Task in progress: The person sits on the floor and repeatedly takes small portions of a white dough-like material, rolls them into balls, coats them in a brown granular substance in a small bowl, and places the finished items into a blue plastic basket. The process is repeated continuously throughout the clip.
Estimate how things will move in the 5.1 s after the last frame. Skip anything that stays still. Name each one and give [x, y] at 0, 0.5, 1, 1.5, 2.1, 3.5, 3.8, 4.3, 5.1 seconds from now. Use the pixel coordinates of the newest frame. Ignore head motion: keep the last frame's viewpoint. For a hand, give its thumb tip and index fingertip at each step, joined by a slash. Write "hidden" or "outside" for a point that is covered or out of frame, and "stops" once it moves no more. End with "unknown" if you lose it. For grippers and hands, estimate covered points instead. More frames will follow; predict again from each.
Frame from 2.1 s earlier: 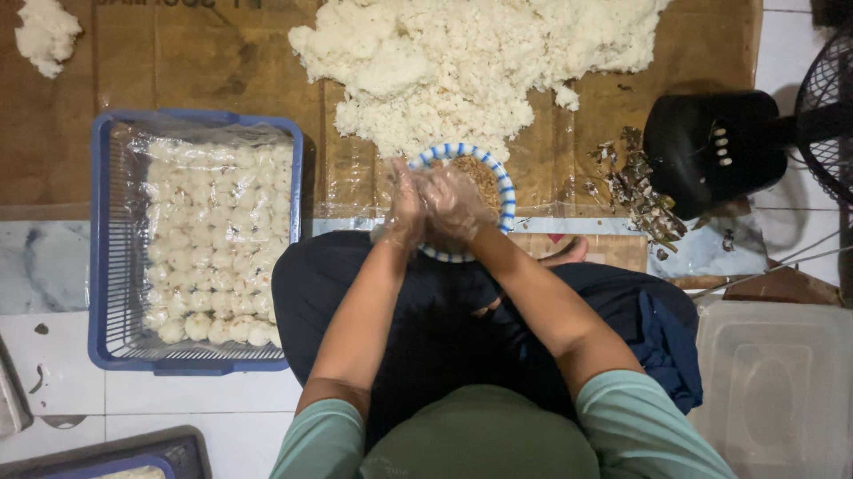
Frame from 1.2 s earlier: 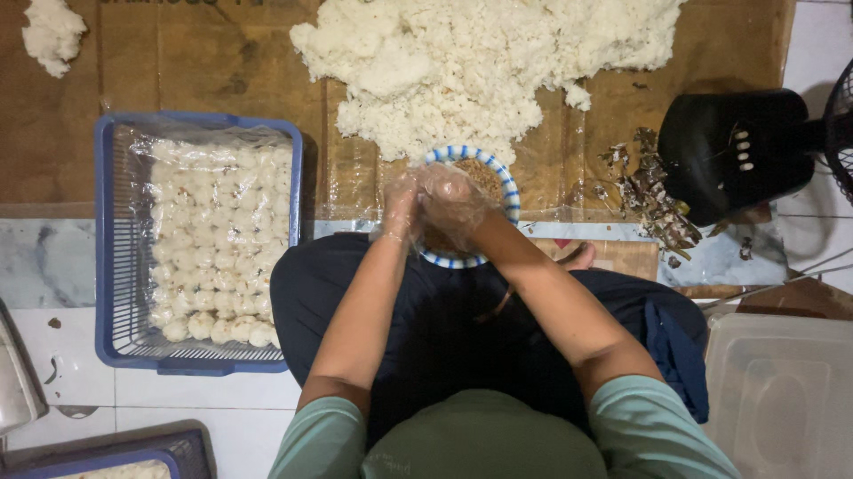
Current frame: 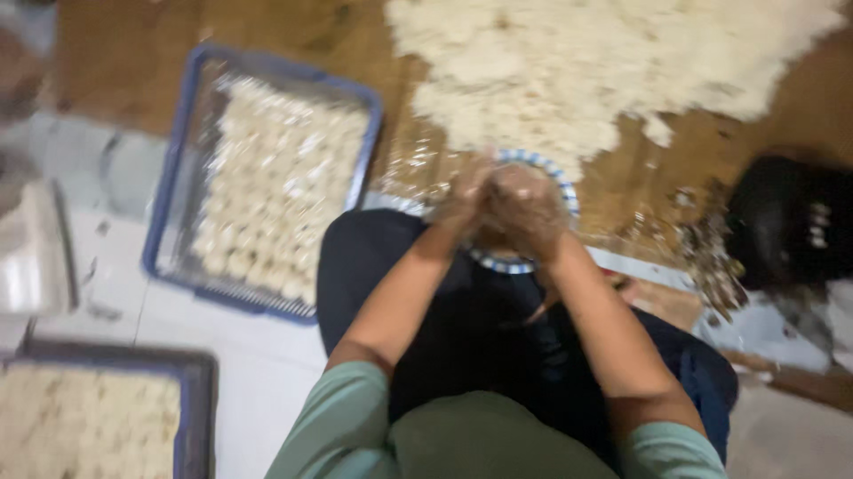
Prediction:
white rice ball: [492, 186] [235, 174] [193, 254] stops
white rice ball: hidden hidden hidden hidden [493, 140] [492, 179] stops
left hand: [496, 182]/[483, 153] [260, 168]/[239, 156] [240, 246]/[204, 240] [360, 155]/[321, 123] [497, 148]/[493, 131] [490, 171]/[491, 159] [489, 174]/[499, 164] [492, 170]/[500, 153] [483, 149]/[503, 176]
right hand: [492, 196]/[498, 183] [554, 196]/[554, 191] [633, 203]/[637, 194] [599, 130]/[611, 123] [584, 153]/[592, 131] [508, 207]/[509, 200] [518, 181]/[518, 180] [524, 184]/[521, 179] [498, 173]/[499, 170]

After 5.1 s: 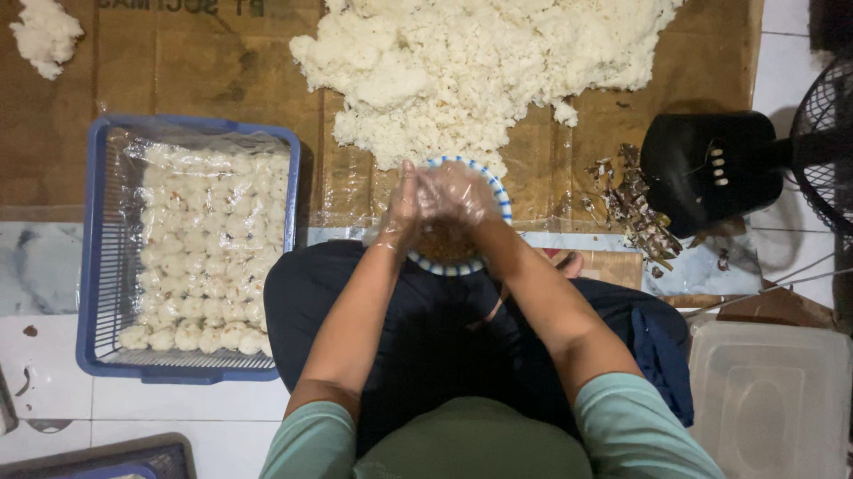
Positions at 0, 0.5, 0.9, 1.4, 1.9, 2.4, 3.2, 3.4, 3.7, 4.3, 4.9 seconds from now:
white rice ball: [428, 190] [412, 181] [411, 192] [396, 189] [212, 318] [247, 327] hidden hidden hidden hidden hidden
left hand: [406, 164]/[432, 184] [401, 158]/[415, 160] [403, 161]/[409, 179] [399, 165]/[407, 163] [227, 295]/[219, 290] [271, 333]/[252, 314] [222, 284]/[198, 278] [335, 173]/[321, 159] [416, 168]/[409, 166] [407, 182]/[411, 177] [408, 183]/[411, 175]
right hand: [425, 183]/[426, 180] [406, 184]/[401, 162] [408, 188]/[409, 183] [390, 203]/[390, 196] [533, 182]/[538, 173] [463, 234]/[454, 228] [431, 249]/[427, 243] [440, 223]/[438, 221] [451, 175]/[450, 171] [442, 191]/[441, 182] [472, 139]/[472, 140]

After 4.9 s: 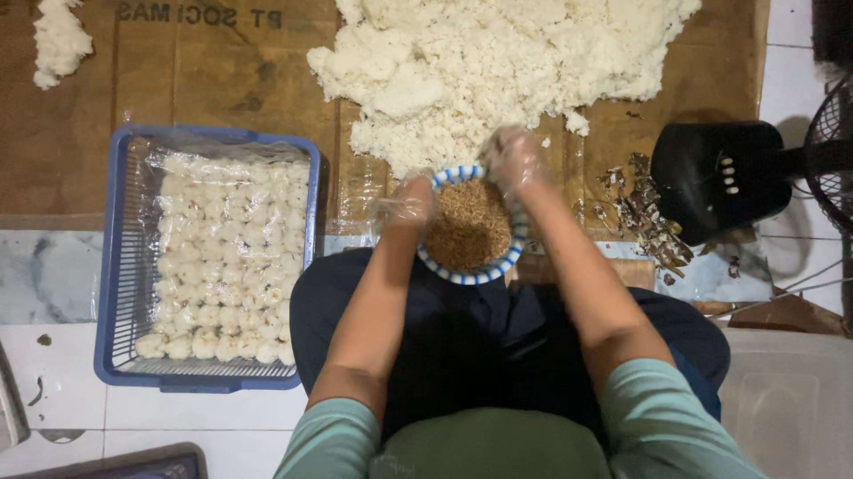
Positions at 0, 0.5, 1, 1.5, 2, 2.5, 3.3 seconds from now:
blue and white striped bowl of brown granules: [469, 225] [472, 239] [475, 239] [464, 198] [471, 205] stops
loose clump of white rice: [450, 148] [444, 145] [504, 147] [543, 157] [543, 164] [543, 164] [537, 155]
left hand: [427, 192]/[430, 184] [435, 203]/[435, 198] [434, 203]/[433, 205] [423, 185]/[413, 186] [435, 178]/[422, 165] [443, 181]/[429, 164] [474, 181]/[477, 168]
right hand: [492, 148]/[492, 150] [429, 147]/[433, 146] [499, 152]/[498, 153] [552, 175]/[572, 146] [546, 201]/[549, 188] [576, 178]/[586, 149] [557, 168]/[577, 144]

